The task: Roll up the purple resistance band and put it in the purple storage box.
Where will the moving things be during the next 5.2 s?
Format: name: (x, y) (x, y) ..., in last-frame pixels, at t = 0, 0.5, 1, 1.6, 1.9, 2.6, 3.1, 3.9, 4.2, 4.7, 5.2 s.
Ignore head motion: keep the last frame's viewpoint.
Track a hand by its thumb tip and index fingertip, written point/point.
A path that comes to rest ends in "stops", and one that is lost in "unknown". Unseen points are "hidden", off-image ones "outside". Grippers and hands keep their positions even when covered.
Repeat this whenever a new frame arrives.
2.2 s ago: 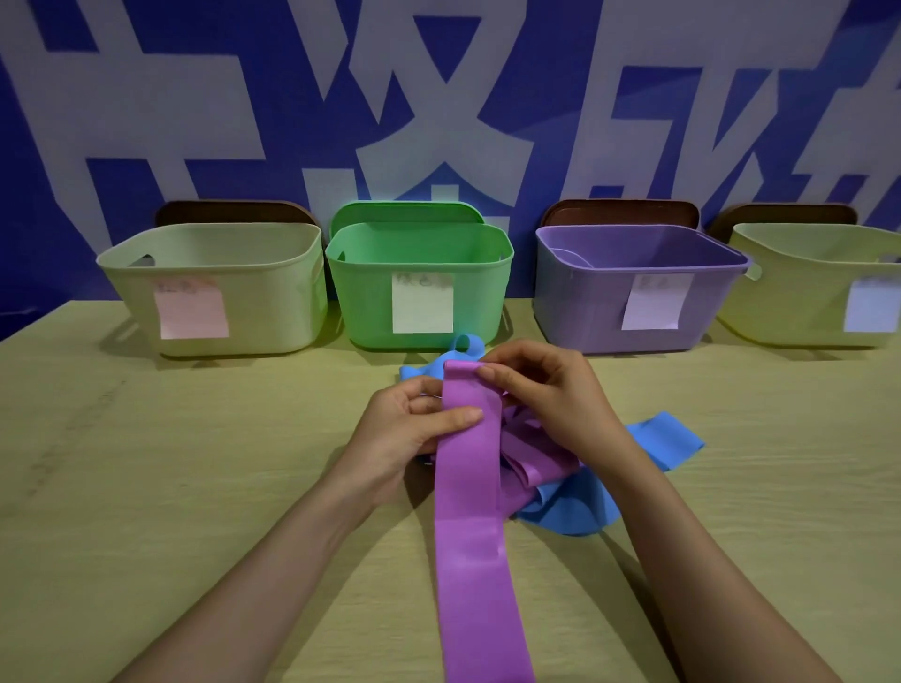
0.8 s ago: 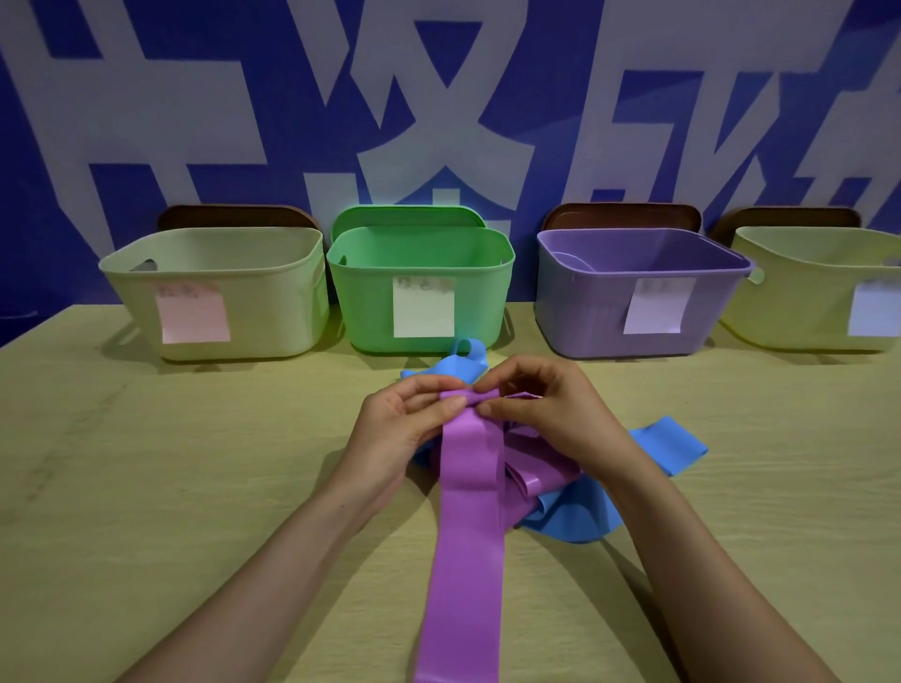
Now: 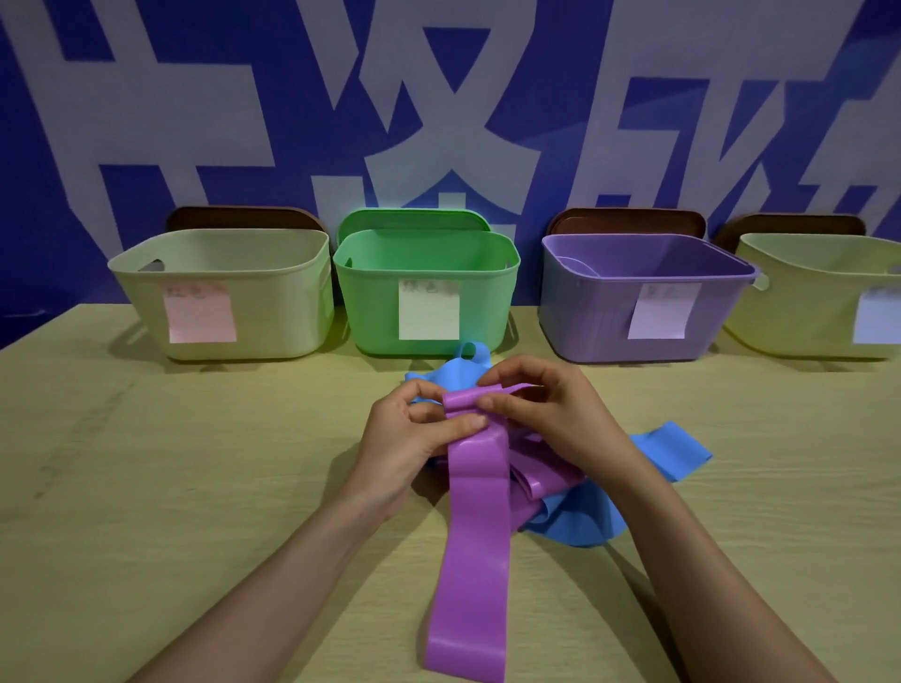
purple resistance band: (476, 518) (482, 503) (485, 487) (479, 478) (478, 469) (472, 450) (474, 440) (472, 405) (475, 406) (475, 385) (471, 384)
left hand: (485, 424)/(458, 400) (476, 403)/(460, 385) (486, 422)/(477, 398) (470, 397)/(468, 384) (490, 425)/(474, 399) (476, 410)/(457, 380) (474, 410)/(465, 385) (466, 401)/(462, 380) (460, 385)/(464, 377) (471, 398)/(463, 368) (457, 386)/(452, 371)
right hand: (476, 401)/(479, 388) (487, 394)/(484, 375) (483, 395)/(487, 383) (485, 387)/(485, 367) (492, 379)/(491, 382) (480, 388)/(479, 379) (484, 407)/(486, 383) (485, 389)/(481, 362) (484, 402)/(476, 373) (489, 383)/(490, 370) (484, 394)/(491, 356)

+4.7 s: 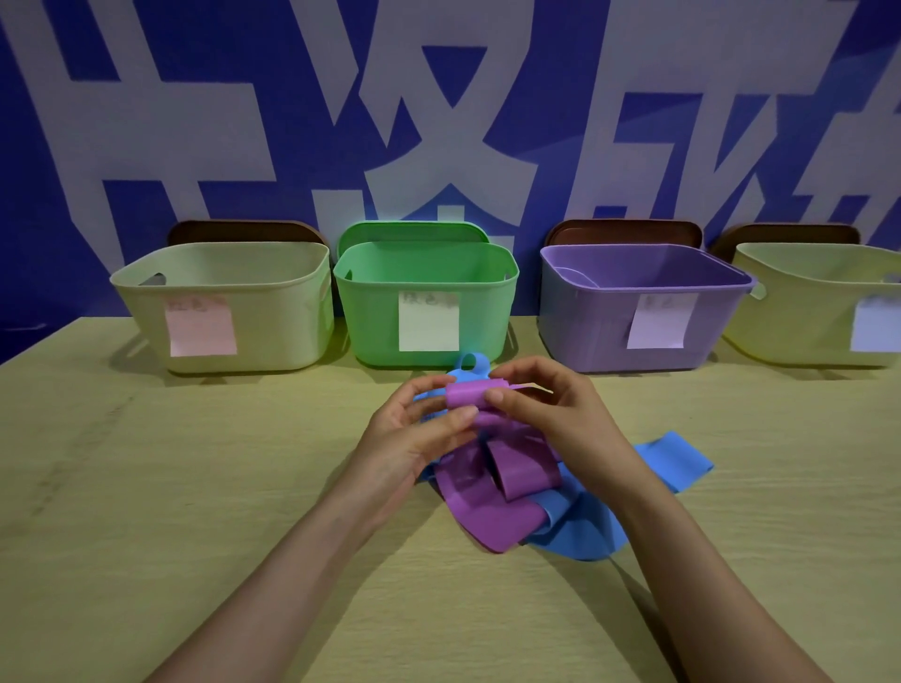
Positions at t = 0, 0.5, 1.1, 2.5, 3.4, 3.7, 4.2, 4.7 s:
purple resistance band: (476, 397) (472, 397) (525, 310) (577, 300) (564, 320) (567, 317) (586, 258) hidden
left hand: (472, 410)/(463, 381) (457, 398)/(452, 384) (513, 324)/(523, 314) (576, 256)/(566, 306) (578, 276)/(570, 315) (575, 280)/(564, 320) (586, 181)/(581, 230) (499, 257)/(506, 249)
right hand: (489, 396)/(490, 382) (485, 407)/(491, 368) (539, 273)/(529, 278) (577, 305)/(582, 295) (560, 319)/(562, 325) (575, 312)/(581, 306) (613, 193)/(604, 202) (532, 246)/(526, 233)

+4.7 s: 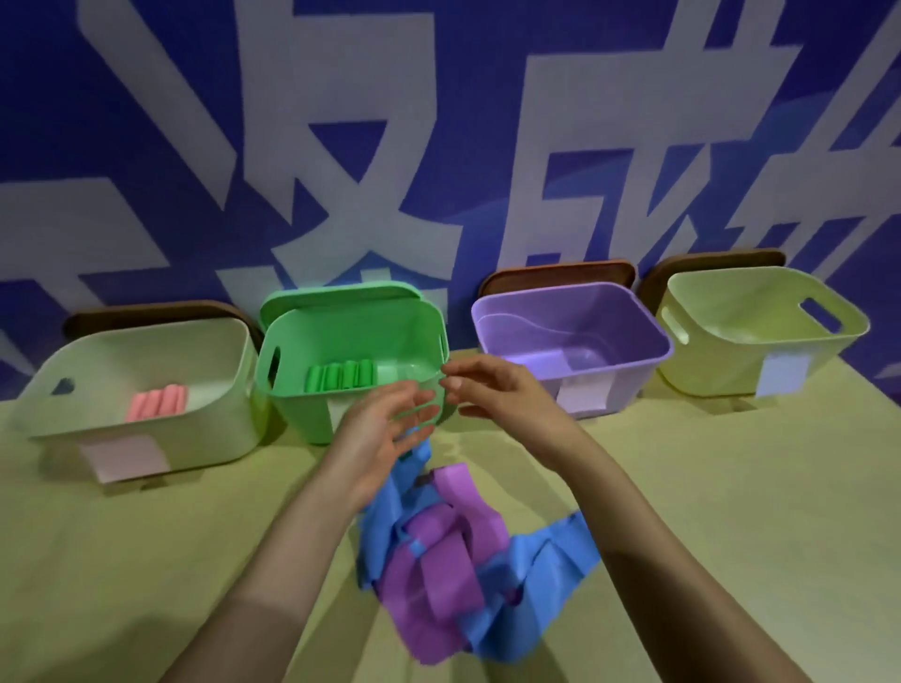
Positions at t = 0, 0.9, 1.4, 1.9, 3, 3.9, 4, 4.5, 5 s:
purple resistance band: (453, 556) (459, 538) (432, 533) (443, 487) (442, 517) outside outside (452, 665) (451, 633)
left hand: (417, 392)/(422, 387) (411, 528)/(408, 530) (463, 554)/(453, 539) (436, 540)/(437, 520) (398, 530)/(407, 489) (420, 627)/(439, 626) (413, 625)/(432, 629) (424, 557)/(418, 543) (431, 521)/(427, 507)
right hand: (447, 385)/(440, 374) (469, 489)/(460, 497) (478, 437)/(475, 437) (542, 366)/(538, 342) (454, 497)/(440, 500) (425, 660)/(419, 643) (434, 660)/(421, 635) (428, 544)/(428, 552) (432, 515)/(431, 509)

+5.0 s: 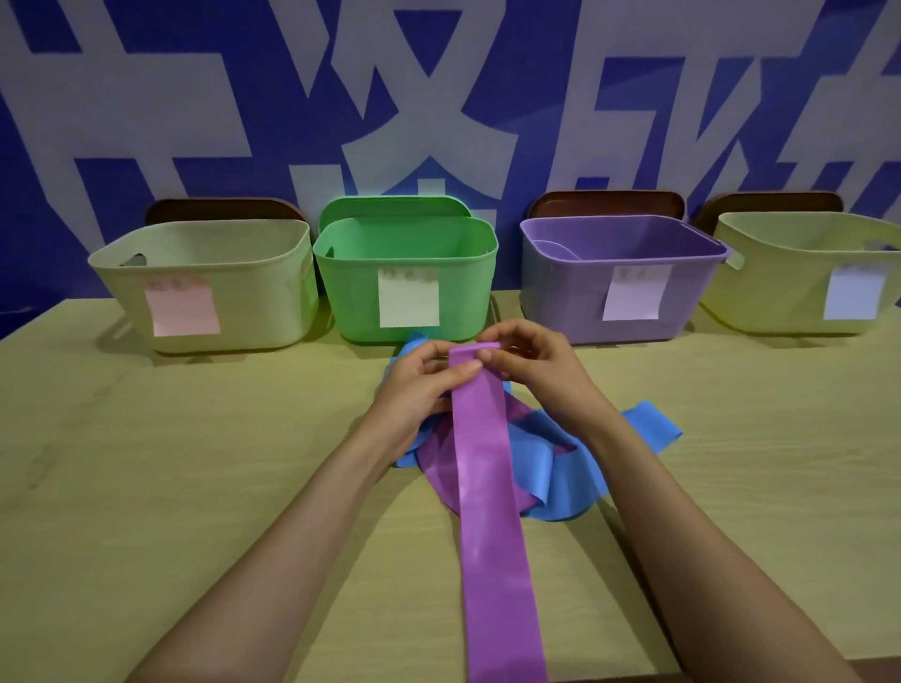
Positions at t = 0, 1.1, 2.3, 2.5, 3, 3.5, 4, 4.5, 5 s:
left hand: (480, 361)/(475, 352) (471, 359)/(483, 352) (467, 351)/(480, 360) (465, 349)/(482, 356) (468, 365)/(486, 362) (469, 374)/(481, 369) (493, 396)/(481, 365) (489, 395)/(478, 369) (469, 371)/(467, 366)
right hand: (481, 354)/(480, 345) (482, 354)/(476, 344) (491, 355)/(472, 355) (483, 360)/(473, 350) (479, 363)/(477, 360) (478, 380)/(475, 368) (489, 353)/(491, 360) (484, 378)/(490, 366) (484, 365)/(479, 357)

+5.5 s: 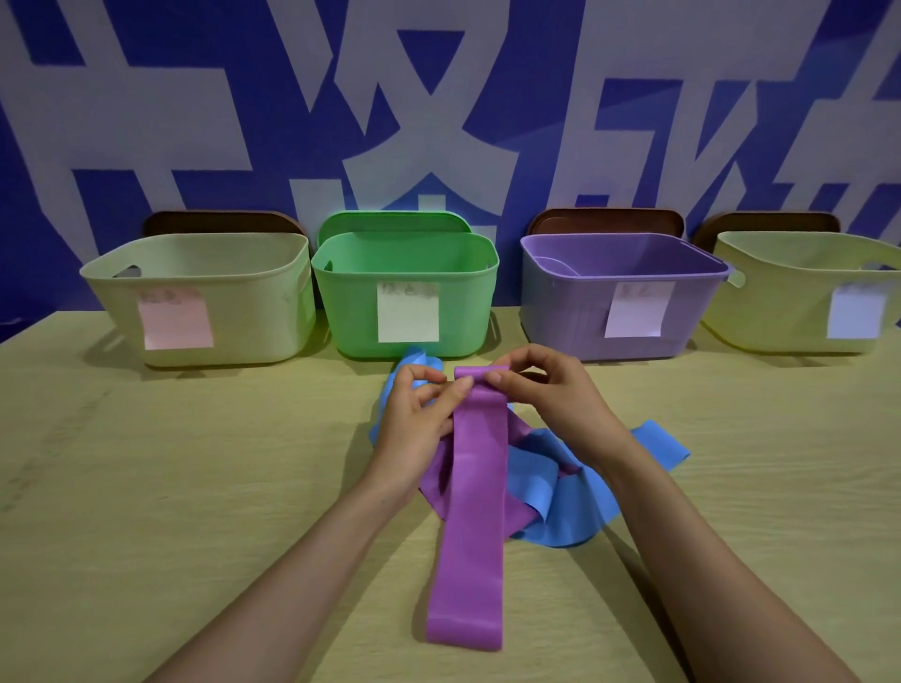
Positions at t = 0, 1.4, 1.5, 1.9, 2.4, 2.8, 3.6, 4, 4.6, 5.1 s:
purple resistance band: (474, 507) (471, 470) (471, 472) (475, 458) (475, 432) (476, 425) (471, 409) (497, 413) (536, 433) (523, 454)
left hand: (468, 379)/(447, 379) (468, 387)/(463, 391) (471, 389)/(465, 393) (470, 371)/(466, 375) (461, 371)/(455, 377) (473, 377)/(459, 358) (447, 345)/(457, 344) (479, 433)/(471, 455) (498, 542)/(468, 528) (490, 484)/(455, 463)
right hand: (489, 374)/(494, 374) (503, 353)/(510, 360) (503, 352)/(511, 362) (519, 335)/(530, 350) (502, 347)/(517, 362) (515, 347)/(526, 360) (562, 308)/(570, 321) (576, 300)/(588, 307) (601, 263)/(614, 274) (572, 282)/(581, 280)

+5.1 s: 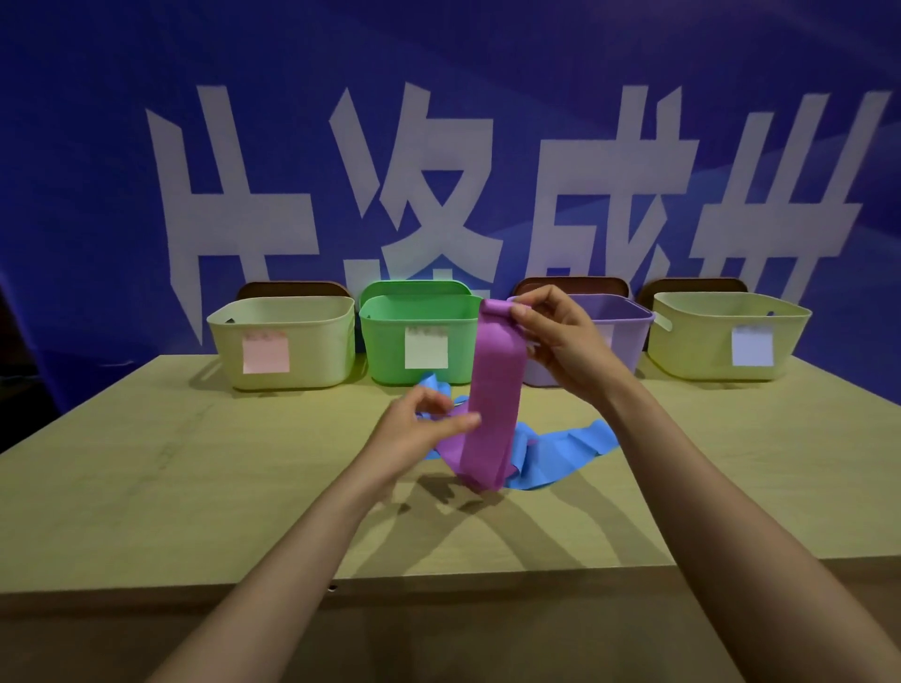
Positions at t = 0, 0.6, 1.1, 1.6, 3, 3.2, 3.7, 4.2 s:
purple resistance band: (493, 397) (479, 478) (460, 475) (466, 454) (474, 452) (478, 446) (481, 446) (482, 438)
left hand: (476, 415)/(457, 409) (467, 387)/(463, 381) (463, 395)/(459, 390) (477, 395)/(467, 380) (466, 381)/(471, 379) (481, 402)/(478, 383) (474, 390)/(472, 393) (478, 404)/(471, 390)
right hand: (513, 307)/(516, 305) (480, 387)/(489, 380) (470, 407)/(477, 393) (479, 378)/(478, 375) (480, 381)/(476, 376) (484, 384)/(486, 373) (482, 405)/(484, 383) (485, 382)/(483, 378)

